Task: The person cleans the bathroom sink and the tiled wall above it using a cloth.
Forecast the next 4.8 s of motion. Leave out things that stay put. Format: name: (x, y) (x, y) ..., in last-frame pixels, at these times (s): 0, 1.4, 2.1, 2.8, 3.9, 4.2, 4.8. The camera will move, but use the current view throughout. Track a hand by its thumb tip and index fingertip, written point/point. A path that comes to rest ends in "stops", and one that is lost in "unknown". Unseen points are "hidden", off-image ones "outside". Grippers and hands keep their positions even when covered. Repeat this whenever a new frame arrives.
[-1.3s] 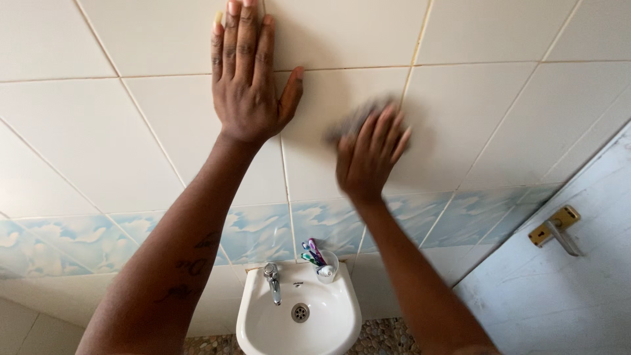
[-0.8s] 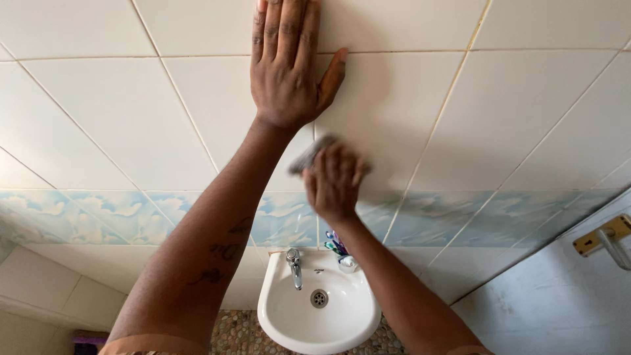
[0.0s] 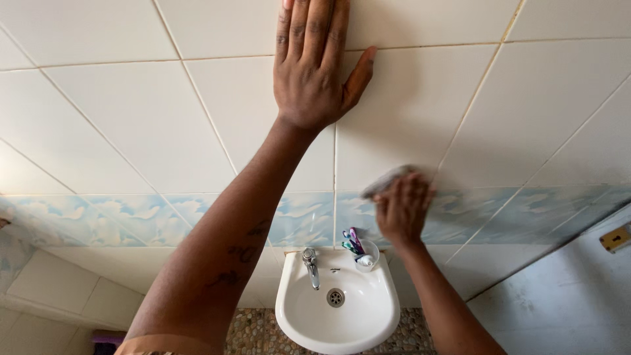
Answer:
grey cleaning cloth: (396, 184) (475, 150) outside (590, 119) (620, 40) outside outside
left hand: (367, 45)/outside (347, 43)/outside (345, 45)/outside (336, 47)/outside (416, 67)/outside (413, 67)/outside (411, 73)/outside
right hand: (372, 196)/(392, 172) (463, 145)/(511, 134) outside (568, 115)/(613, 116) (554, 52)/outside outside unknown

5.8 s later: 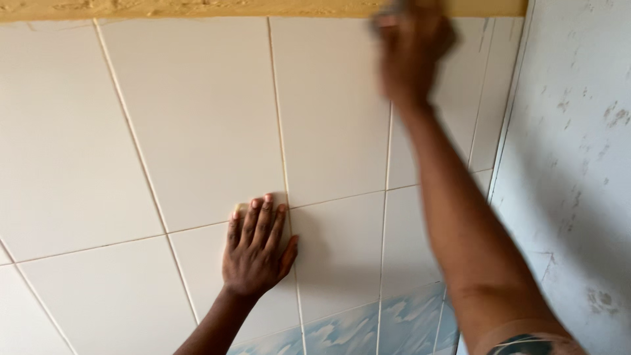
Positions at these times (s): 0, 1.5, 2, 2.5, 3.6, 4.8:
grey cleaning cloth: (414, 25) outside outside outside outside outside
left hand: (296, 239)/(281, 203) (296, 232)/(280, 200) (291, 226)/(272, 194) (282, 103)/(245, 43) (247, 26)/outside (244, 25)/outside
right hand: (383, 23)/(392, 12) outside outside outside outside outside

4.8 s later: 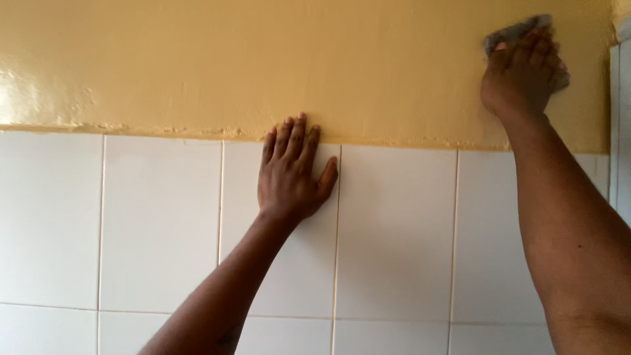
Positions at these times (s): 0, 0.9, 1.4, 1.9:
grey cleaning cloth: (525, 51) (387, 153) (550, 158) (571, 157)
left hand: (332, 160)/(311, 124) (323, 160)/(305, 129) (321, 162)/(303, 135) (314, 162)/(300, 142)
right hand: (454, 52)/(473, 31) (379, 165)/(390, 142) (518, 161)/(523, 148) (534, 160)/(563, 135)

